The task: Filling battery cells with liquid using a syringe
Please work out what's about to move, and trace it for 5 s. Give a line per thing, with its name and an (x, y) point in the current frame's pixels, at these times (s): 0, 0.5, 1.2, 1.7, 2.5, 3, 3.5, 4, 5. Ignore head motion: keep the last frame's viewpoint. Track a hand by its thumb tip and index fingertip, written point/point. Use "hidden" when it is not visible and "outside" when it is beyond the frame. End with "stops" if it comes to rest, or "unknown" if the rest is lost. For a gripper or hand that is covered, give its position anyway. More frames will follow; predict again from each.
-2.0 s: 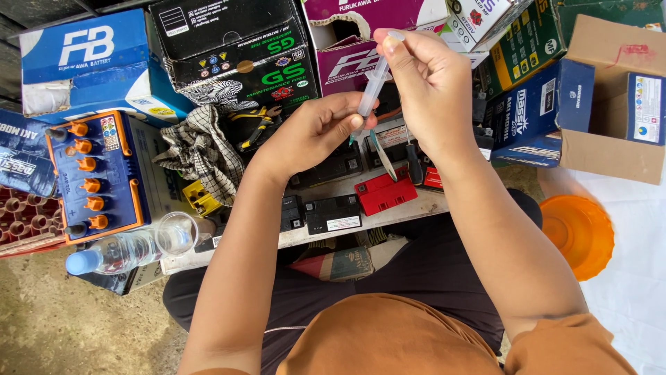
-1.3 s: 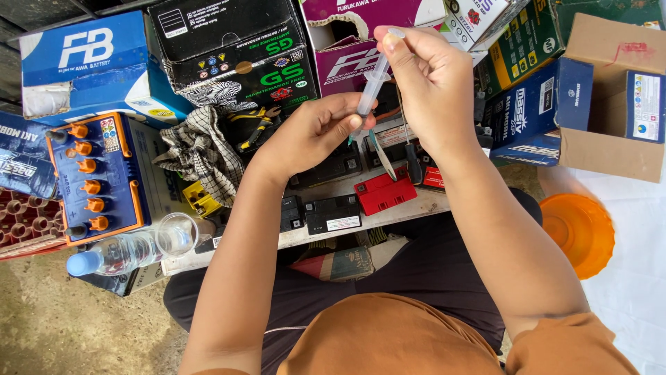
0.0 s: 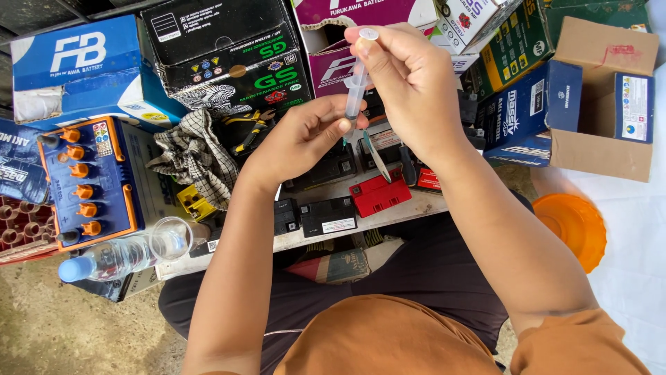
clear plastic syringe with needle: (357, 89) (357, 88) (369, 91) (372, 102) (374, 98) (374, 97) (374, 97) (374, 96) (352, 99)
left hand: (347, 126)/(362, 109) (348, 127)/(361, 105) (350, 129)/(364, 106) (352, 134)/(367, 117) (354, 136)/(367, 119) (354, 134)/(367, 120) (354, 135)/(367, 121) (354, 134)/(365, 125) (346, 133)/(359, 124)
right hand: (363, 47)/(352, 35) (363, 44)/(351, 30) (385, 55)/(374, 38) (387, 74)/(377, 54) (392, 63)/(381, 49) (395, 60)/(383, 46) (394, 58)/(384, 45) (395, 57)/(383, 43) (357, 59)/(346, 38)

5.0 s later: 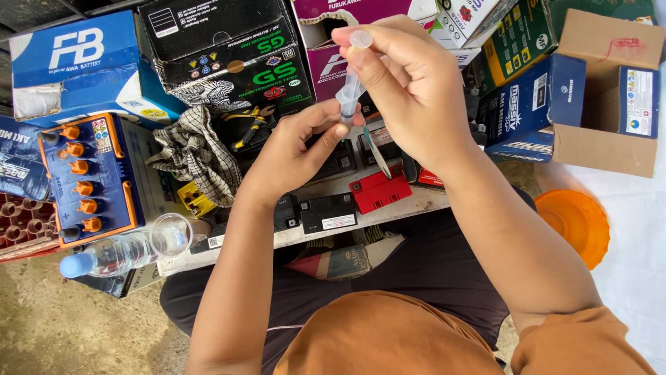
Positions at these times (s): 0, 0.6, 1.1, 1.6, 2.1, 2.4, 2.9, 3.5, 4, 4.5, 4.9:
clear plastic syringe with needle: (349, 96) (326, 110) (327, 109) (338, 102) (338, 103) (336, 103) (331, 114) stops
left hand: (343, 131)/(356, 121) (331, 140)/(337, 117) (333, 141)/(337, 116) (338, 139)/(343, 121) (339, 139)/(339, 127) (337, 139)/(341, 128) (337, 142)/(339, 126) (338, 144)/(337, 133) stops
right hand: (352, 56)/(340, 34) (314, 80)/(300, 62) (318, 79)/(302, 59) (327, 62)/(317, 41) (329, 57)/(319, 39) (326, 60)/(314, 40) (320, 85)/(305, 68) (316, 85)/(301, 68) (320, 78)/(303, 61) (320, 74)/(305, 56) (318, 73)/(303, 55)

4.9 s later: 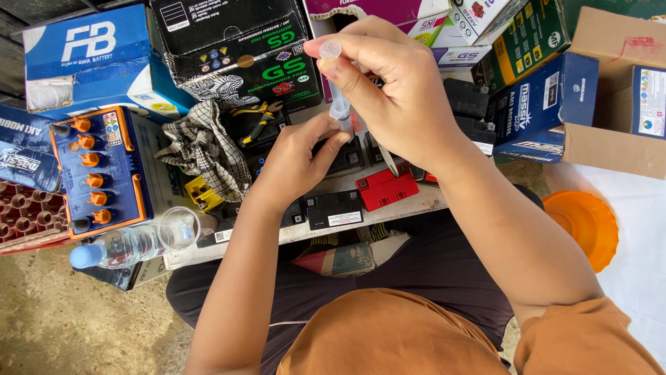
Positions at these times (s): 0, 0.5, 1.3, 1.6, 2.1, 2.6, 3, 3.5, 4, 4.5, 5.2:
clear plastic syringe with needle: (339, 108) (339, 107) (331, 114) (343, 183) (434, 220) (499, 257) (538, 269) (568, 274) (592, 282) (602, 293) (592, 285)
left hand: (345, 141)/(346, 132) (345, 141)/(346, 131) (336, 149)/(347, 127) (347, 177)/(356, 132) (372, 199)/(420, 191) (465, 250)/(480, 229) (514, 272)/(525, 251) (548, 260)/(555, 250) (583, 260)/(589, 254) (594, 273)/(599, 270) (590, 266)/(591, 269)
right hand: (326, 68)/(311, 50) (325, 63)/(310, 45) (331, 138)/(332, 87) (351, 170)/(371, 143) (443, 206)/(451, 198) (483, 256)/(513, 255) (525, 261)/(561, 267) (536, 286)/(571, 290) (509, 260)/(533, 241) (502, 217)/(512, 213) (516, 217)/(521, 215)

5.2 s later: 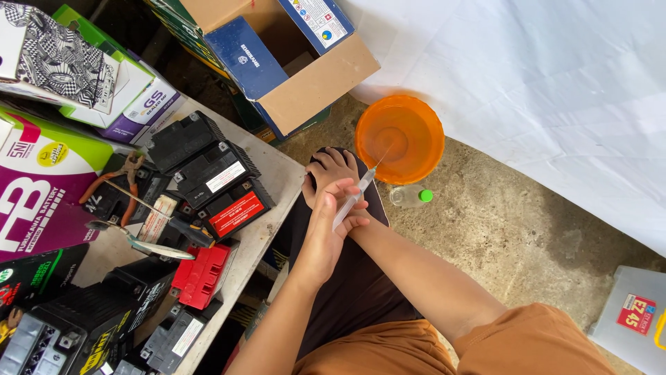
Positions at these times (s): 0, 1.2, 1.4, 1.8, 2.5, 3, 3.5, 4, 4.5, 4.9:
clear plastic syringe with needle: (353, 198) (351, 181) stops
left hand: (327, 195)/(350, 180) (321, 172)/(343, 166) (329, 164)/(348, 162) (337, 162)/(350, 164) (335, 162)/(346, 166) (335, 162)/(345, 168) (335, 162)/(343, 169) (330, 164)/(348, 168) (316, 161)/(345, 169) (322, 162)/(342, 174)
right hand: (304, 178)/(307, 170) (322, 195)/(316, 164) (354, 167)/(338, 158) (346, 167)/(328, 153) (322, 181)/(316, 161) (320, 181)/(314, 161) (320, 182)/(318, 161) (315, 186)/(315, 164) (318, 184)/(322, 159) (321, 184)/(320, 164)

